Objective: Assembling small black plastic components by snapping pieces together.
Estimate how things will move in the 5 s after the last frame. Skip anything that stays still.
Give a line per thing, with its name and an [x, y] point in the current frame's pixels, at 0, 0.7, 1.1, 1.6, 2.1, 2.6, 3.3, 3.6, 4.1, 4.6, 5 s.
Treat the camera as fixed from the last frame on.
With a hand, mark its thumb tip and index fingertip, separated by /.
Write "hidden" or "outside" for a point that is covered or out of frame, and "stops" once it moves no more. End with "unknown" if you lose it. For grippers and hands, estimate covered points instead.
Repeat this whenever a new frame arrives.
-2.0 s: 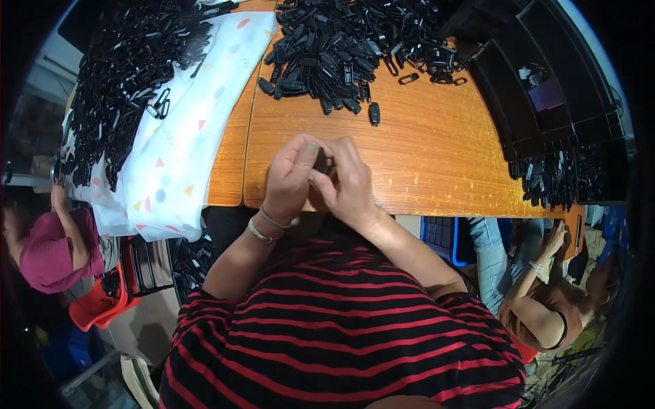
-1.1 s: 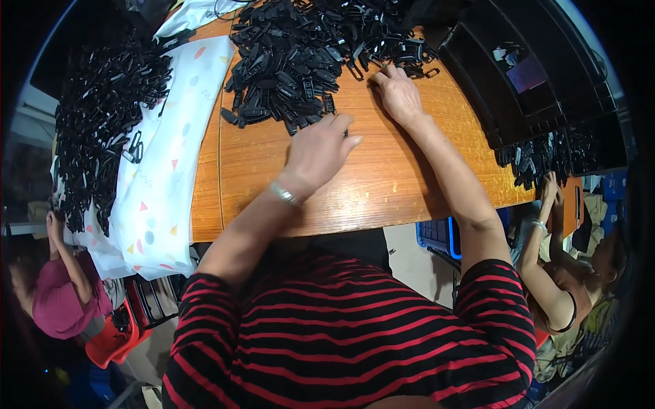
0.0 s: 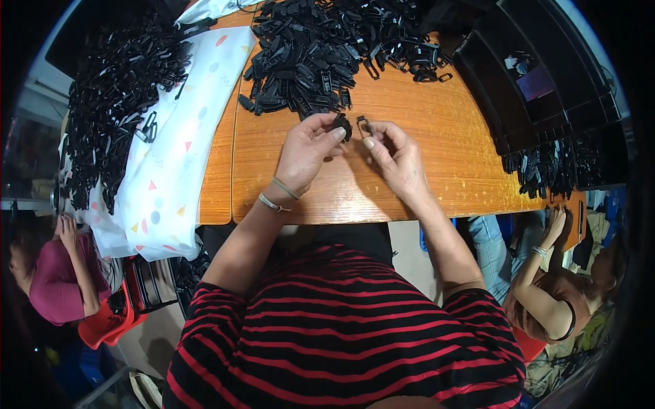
black plastic clip body: [342, 127] [339, 125] [340, 134] [336, 154] hidden hidden hidden hidden hidden hidden hidden
black plastic loop: [364, 128] [354, 135] [351, 142] [338, 156] hidden hidden hidden hidden hidden hidden hidden
black plastic clip body: [246, 103] [246, 103] [246, 103] [246, 103] [250, 102] [254, 101] [284, 156] [287, 155] [293, 155] [276, 155] [285, 147]
black plastic loop: hidden hidden hidden hidden hidden [378, 97] [378, 97] [364, 135] [356, 130] [313, 152] [317, 139]
bunch of black plastic loops: hidden hidden hidden hidden hidden [369, 65] [371, 118] [363, 114] stops
left hand: [342, 130]/[342, 121] [339, 133]/[339, 117] [339, 143]/[343, 124] [334, 144]/[344, 149] [267, 105]/[264, 115] [267, 105]/[258, 109] [265, 145]/[274, 152] [274, 152]/[272, 153] [295, 162]/[291, 148] [290, 159]/[286, 143] [287, 150]/[289, 135]
right hand: [367, 140]/[368, 129] [357, 143]/[359, 123] [354, 148]/[355, 134] [329, 167]/[341, 142] [365, 77]/[369, 62] [379, 67]/[367, 53] [392, 124]/[388, 115] [370, 140]/[369, 131] [351, 140]/[357, 127] [303, 160]/[307, 147] [308, 155]/[309, 140]

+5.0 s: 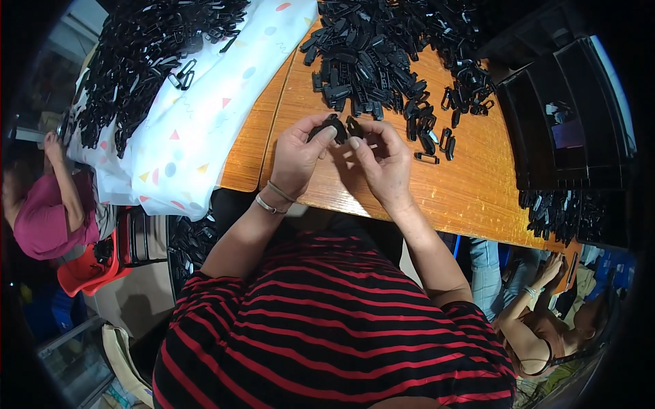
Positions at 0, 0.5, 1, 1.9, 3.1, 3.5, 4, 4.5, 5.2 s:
black plastic clip body: [330, 128] [328, 135] [332, 163] hidden hidden hidden hidden hidden hidden
black plastic loop: [354, 129] [349, 138] [334, 165] hidden hidden hidden hidden hidden hidden
black plastic clip body: hidden hidden hidden hidden [347, 115] [348, 120] [345, 157] hidden hidden
black plastic loop: [427, 157] [427, 157] [427, 157] [417, 153] [363, 119] [362, 128] [355, 160] hidden hidden
black plastic clip body: hidden hidden hidden hidden [329, 93] [329, 93] [329, 93] [318, 100] [322, 110]
left hand: [333, 131]/[336, 117] [336, 141]/[341, 124] [329, 144]/[339, 156] [321, 116]/[320, 92] [345, 122]/[348, 109] [345, 129]/[351, 113] [344, 139]/[352, 151] [325, 102]/[327, 95] [331, 113]/[328, 103]
right hand: [351, 141]/[356, 127] [344, 149]/[352, 137] [321, 172]/[331, 139] [417, 157]/[416, 142] [362, 128]/[368, 113] [356, 137]/[362, 122] [332, 167]/[344, 141] [411, 123]/[423, 123] [403, 139]/[417, 134]

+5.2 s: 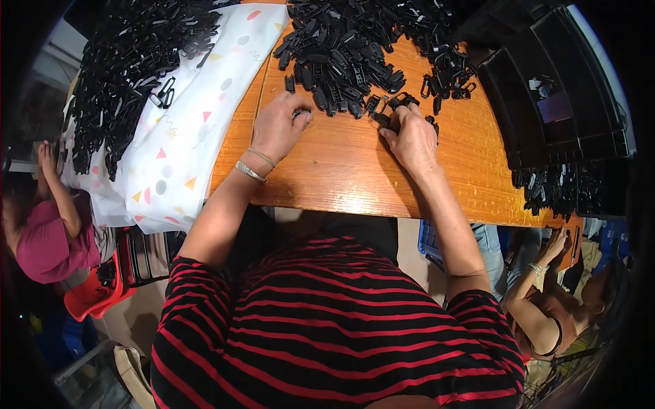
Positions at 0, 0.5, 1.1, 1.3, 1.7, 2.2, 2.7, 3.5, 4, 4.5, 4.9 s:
black plastic clip body: [301, 112] [299, 117] [320, 123] [321, 130] [332, 147] hidden hidden hidden hidden hidden hidden
black plastic loop: [384, 121] [357, 122] [340, 122] [340, 130] [335, 152] hidden hidden hidden hidden hidden hidden
black plastic clip body: [290, 84] [290, 84] [290, 84] [290, 84] [290, 84] [289, 85] [285, 92] [334, 115] [331, 117] [328, 122] [327, 143]
black plastic loop: hidden hidden [396, 129] [396, 129] [396, 129] [390, 129] [378, 137] [345, 113] [344, 119] [336, 128] [334, 149]
left hand: [310, 114]/[306, 105] [320, 116]/[315, 106] [329, 125]/[331, 112] [330, 132]/[333, 120] [327, 126]/[339, 141] [285, 94]/[284, 90] [283, 94]/[283, 81] [332, 122]/[336, 108] [327, 122]/[331, 109] [328, 132]/[330, 114] [325, 137]/[330, 127]
right hand: [386, 132]/[399, 125] [358, 130]/[365, 121] [343, 130]/[346, 117] [338, 138]/[341, 124] [316, 157]/[333, 132] [396, 131]/[402, 122] [374, 148]/[391, 145] [343, 123]/[353, 114] [346, 127]/[351, 112] [336, 136]/[341, 123] [324, 150]/[337, 121]

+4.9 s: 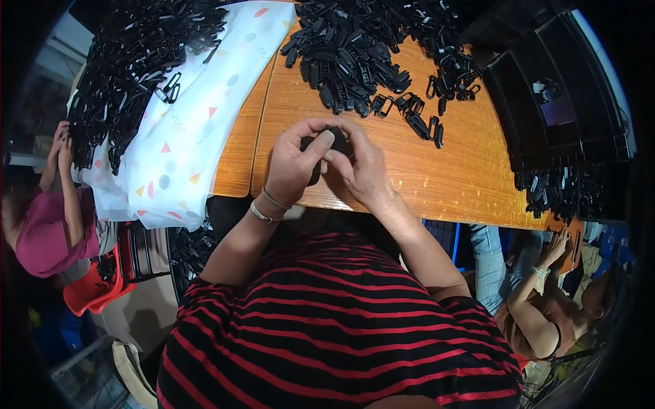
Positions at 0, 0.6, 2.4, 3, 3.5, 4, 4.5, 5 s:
black plastic clip body: [334, 140] [232, 200] hidden hidden hidden hidden hidden hidden
black plastic clip body: hidden hidden [372, 126] [366, 121] [361, 115] [354, 126] [332, 163] hidden
black plastic loop: hidden hidden [382, 132] [388, 118] [378, 116] [366, 134] [337, 167] hidden
left hand: [331, 135]/[337, 125] [224, 195]/[226, 194] [374, 133]/[377, 118] [364, 121]/[364, 111] [356, 119]/[358, 106] [351, 134]/[355, 122] [328, 144]/[337, 157] [320, 104]/[321, 98]
right hand: [329, 148]/[343, 118] [295, 187]/[293, 155] [386, 128]/[384, 126] [395, 123]/[394, 114] [377, 127]/[382, 111] [361, 144]/[367, 128] [320, 175]/[332, 152] [350, 136]/[345, 123]

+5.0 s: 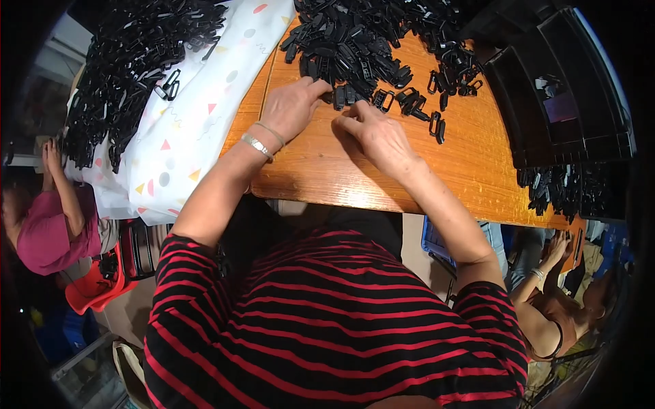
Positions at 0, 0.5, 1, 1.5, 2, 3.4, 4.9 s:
black plastic clip body: [326, 96] [310, 96] [308, 101] [337, 115] [332, 113] [320, 161] hidden
black plastic loop: [349, 116] [369, 130] [365, 133] [348, 114] [347, 117] [326, 164] hidden
left hand: [321, 98]/[321, 93] [318, 104]/[308, 96] [310, 96]/[315, 101] [331, 111]/[341, 105] [329, 118]/[335, 107] [314, 149]/[322, 149] [326, 102]/[337, 92]
right hand: [351, 131]/[345, 118] [372, 133]/[379, 122] [374, 139]/[377, 126] [343, 124]/[351, 115] [345, 124]/[349, 112] [312, 167]/[323, 140] [374, 210]/[373, 200]

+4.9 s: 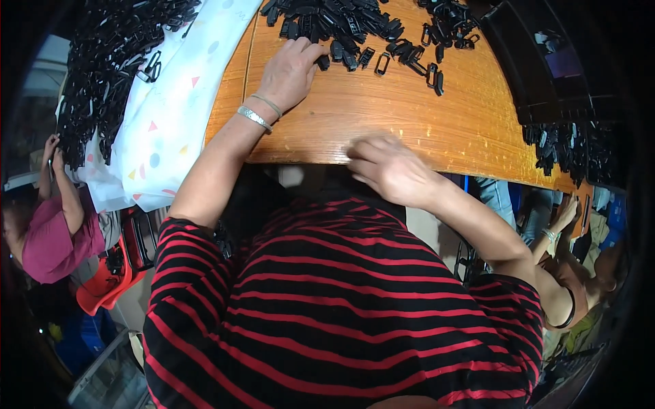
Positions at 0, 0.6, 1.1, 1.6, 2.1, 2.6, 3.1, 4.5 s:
black plastic clip body: [322, 61] [311, 52] [315, 59] [336, 80] [332, 86] [323, 105] hidden hidden
black plastic loop: [382, 63] [379, 62] [379, 68] [350, 84] [342, 92] [328, 110] hidden hidden
black plastic clip body: hidden [332, 51] [332, 51] [332, 51] [332, 51] [332, 51] [332, 51] [339, 75]
left hand: [311, 63]/[321, 52] [317, 57]/[308, 54] [317, 65]/[310, 60] [335, 86]/[337, 69] [329, 96]/[333, 78] [325, 103]/[332, 100] [331, 69]/[331, 69] [340, 87]/[341, 73]
right hand: [372, 171]/[370, 160] [379, 85]/[377, 80] [386, 86]/[375, 65] [353, 95]/[355, 78] [344, 101]/[346, 85] [327, 120]/[338, 93] [386, 87]/[393, 77] [374, 86]/[370, 71]

